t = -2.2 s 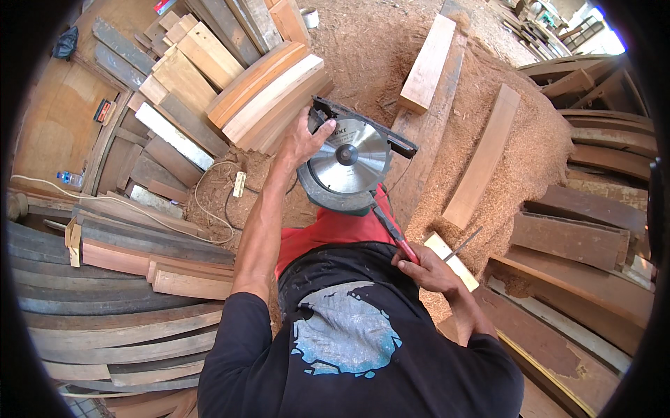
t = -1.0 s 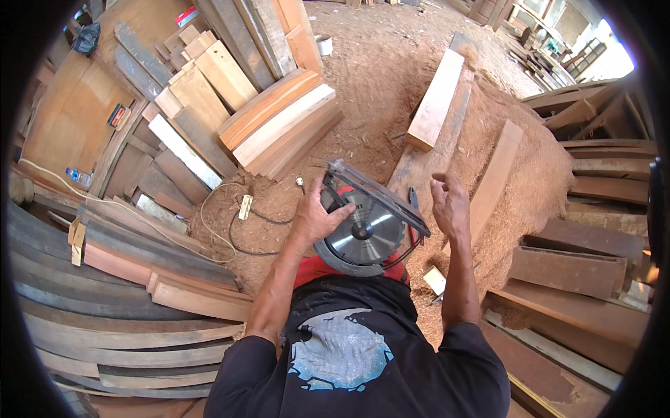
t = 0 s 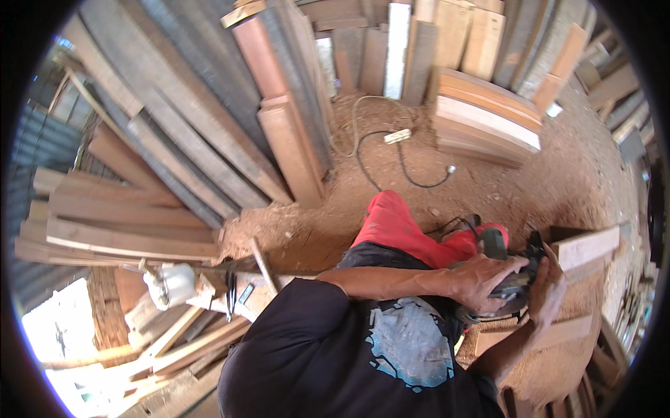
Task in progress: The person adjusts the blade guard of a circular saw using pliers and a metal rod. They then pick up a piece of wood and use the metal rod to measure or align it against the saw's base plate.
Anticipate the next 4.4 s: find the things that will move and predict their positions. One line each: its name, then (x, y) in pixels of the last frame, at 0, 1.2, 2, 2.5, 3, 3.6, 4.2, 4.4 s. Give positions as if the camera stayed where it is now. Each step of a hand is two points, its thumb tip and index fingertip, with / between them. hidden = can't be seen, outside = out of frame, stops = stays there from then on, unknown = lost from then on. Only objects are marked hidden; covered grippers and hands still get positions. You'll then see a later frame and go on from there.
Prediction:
green circular saw: (505, 280) (495, 275) (496, 278) (503, 301) (493, 278) (504, 298) (507, 305) (500, 308)
wooden guide block with metal rod: (455, 355) (455, 355) (455, 355) (455, 355) (455, 355) (433, 359) (520, 356) (603, 323)
left hand: (499, 302)/(525, 258) (302, 285)/(278, 275) (326, 219)/(319, 205) (507, 202)/(514, 198) (499, 204)/(506, 222) (515, 242)/(515, 252) (527, 243)/(529, 256) (538, 255)/(543, 240)
right hand: (547, 259)/(547, 246) (544, 241)/(541, 234) (541, 253)/(542, 242) (508, 266)/(516, 258) (544, 312)/(548, 297) (451, 351)/(446, 352) (525, 376)/(517, 371) (591, 353)/(588, 346)

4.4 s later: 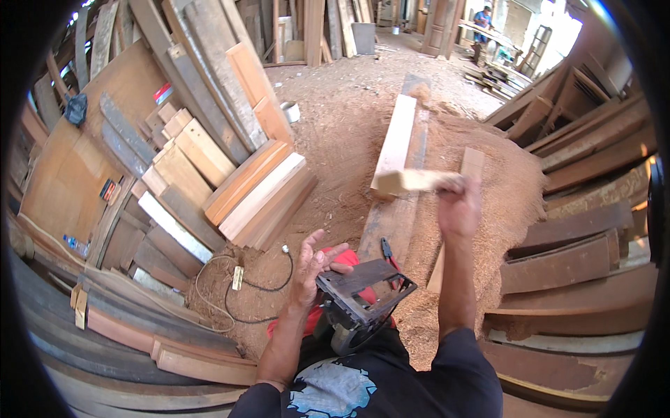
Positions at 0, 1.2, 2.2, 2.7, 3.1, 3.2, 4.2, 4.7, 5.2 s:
green circular saw: (359, 301) (324, 322) (329, 314) (327, 311) (323, 287) (328, 288) (347, 284) stops
wooden guide block with metal rod: (419, 182) (286, 249) (287, 255) (273, 252) (279, 240) (282, 241) (231, 281) (243, 275) (243, 272)
left hand: (319, 254)/(321, 233) (309, 255)/(335, 257) (287, 260)/(318, 257) (271, 256)/(302, 255) (272, 249)/(296, 243) (273, 250)/(297, 243) (227, 272)/(226, 252) (237, 262)/(237, 247) (230, 253)/(237, 239)
right hand: (472, 177)/(460, 185) (335, 311)/(337, 280) (334, 315)/(343, 284) (328, 305)/(340, 281) (339, 290)/(343, 267) (341, 291)/(344, 269) (387, 289)/(383, 269) stops

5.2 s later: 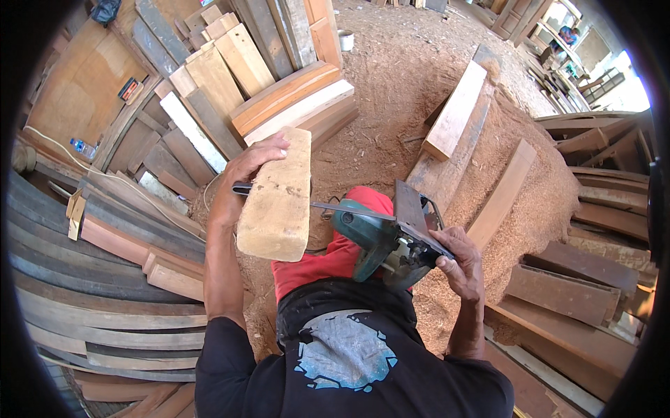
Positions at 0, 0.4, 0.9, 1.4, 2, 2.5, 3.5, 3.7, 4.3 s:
wooden guide block with metal rod: (277, 195) (285, 163) (330, 180) (339, 187) (334, 186) (329, 186) (329, 192) (340, 191) (326, 184)
left hand: (271, 170)/(285, 155) (272, 176)/(285, 132) (307, 180)/(313, 162) (314, 186)/(314, 175) (314, 191)/(317, 171) (304, 196)/(310, 174) (302, 200)/(311, 177) (315, 200)/(317, 181) (303, 194)/(313, 172)
right hand: (437, 261)/(433, 233) (432, 257)/(430, 231) (427, 258)/(425, 233) (421, 254)/(423, 228) (413, 253)/(415, 226) (411, 256)/(412, 228) (417, 258)/(420, 230) (425, 260)/(425, 236) (419, 258)/(423, 233)

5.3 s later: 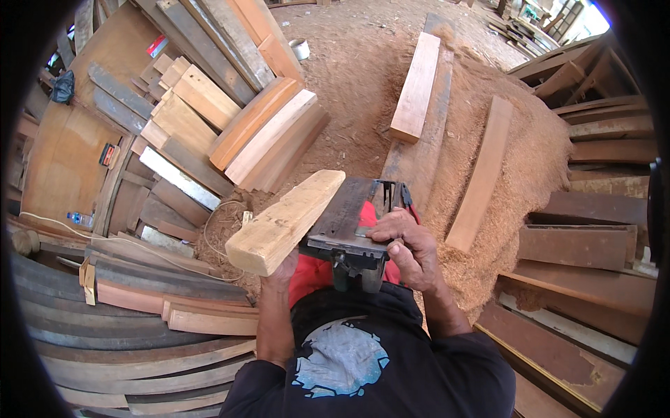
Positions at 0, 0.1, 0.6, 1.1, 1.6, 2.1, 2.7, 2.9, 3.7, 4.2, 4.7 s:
green circular saw: (354, 232) (354, 231) (351, 234) (346, 234) (347, 225) (357, 210) stops
wooden guide block with metal rod: (286, 222) (286, 222) (287, 220) (287, 216) (284, 210) (311, 221) (316, 220) (319, 220) (311, 219) (330, 218) (325, 219)
left hand: (261, 237)/(269, 210) (258, 238)/(268, 211) (260, 238)/(272, 214) (272, 230)/(293, 207) (293, 227)/(299, 205) (299, 236)/(310, 211) (293, 232)/(312, 213) (290, 230)/(310, 212) (264, 231)/(310, 211) (278, 229)/(309, 212) (299, 232)/(312, 216)
right hand: (388, 248)/(378, 238) (389, 246)/(378, 238) (377, 262)/(370, 247) (374, 252)/(368, 240) (386, 223)/(376, 207) (411, 217)/(401, 201) (418, 217)/(408, 212) (421, 216)/(411, 212) (413, 217)/(404, 211) (403, 220)/(398, 211) (399, 221)/(395, 213)

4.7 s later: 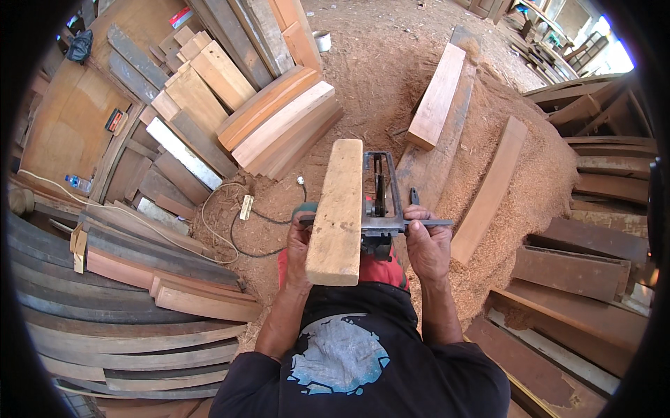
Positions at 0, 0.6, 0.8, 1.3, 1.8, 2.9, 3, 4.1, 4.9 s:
green circular saw: (372, 207) (371, 208) (373, 208) (352, 208) (338, 197) (345, 201) (347, 201) (378, 217) (376, 219)
wooden guide block with metal rod: (336, 213) (334, 216) (338, 216) (300, 205) (294, 175) (303, 168) (303, 168) (341, 219) (341, 223)
left hand: (307, 223)/(321, 208) (324, 230)/(319, 218) (326, 233)/(321, 221) (266, 227)/(274, 208) (257, 193)/(270, 175) (266, 176)/(284, 161) (266, 177)/(284, 162) (326, 228)/(321, 208) (311, 229)/(318, 223)
right hand: (411, 225)/(407, 216) (409, 226)/(405, 219) (412, 227)/(407, 220) (374, 226)/(370, 220) (335, 220)/(333, 200) (374, 218)/(376, 198) (373, 219)/(376, 198) (409, 239)/(409, 233) (407, 246)/(408, 238)

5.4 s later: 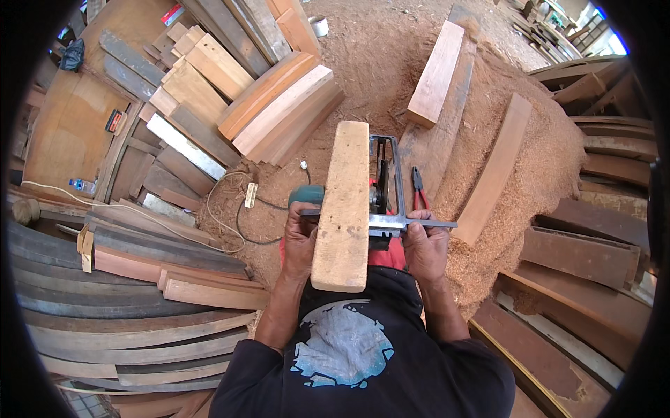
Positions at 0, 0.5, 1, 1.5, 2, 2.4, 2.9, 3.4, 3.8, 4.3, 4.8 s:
green circular saw: (377, 199) (372, 198) (374, 198) (374, 199) (382, 195) (380, 196) (374, 191) (380, 192) (358, 199) (340, 209) (351, 206)
wooden guide block with metal rod: (343, 207) (337, 208) (339, 210) (337, 211) (351, 203) (344, 208) (336, 195) (344, 194) (361, 201) (366, 197) (377, 197)
left hand: (325, 222)/(316, 208) (314, 220)/(312, 207) (322, 226)/(312, 215) (321, 225)/(312, 216) (329, 219)/(322, 205) (326, 226)/(319, 215) (318, 204)/(313, 191) (324, 204)/(319, 191) (338, 216)/(330, 203) (353, 214)/(345, 199) (364, 211)/(353, 200)
right hand: (411, 223)/(409, 216) (410, 231)/(407, 216) (427, 211)/(421, 206) (417, 209)/(412, 210) (414, 239)/(411, 249) (418, 210)/(415, 215) (412, 200)/(409, 207) (418, 200)/(413, 205) (459, 193)/(454, 191) (406, 230)/(410, 202) (417, 224)/(416, 197)

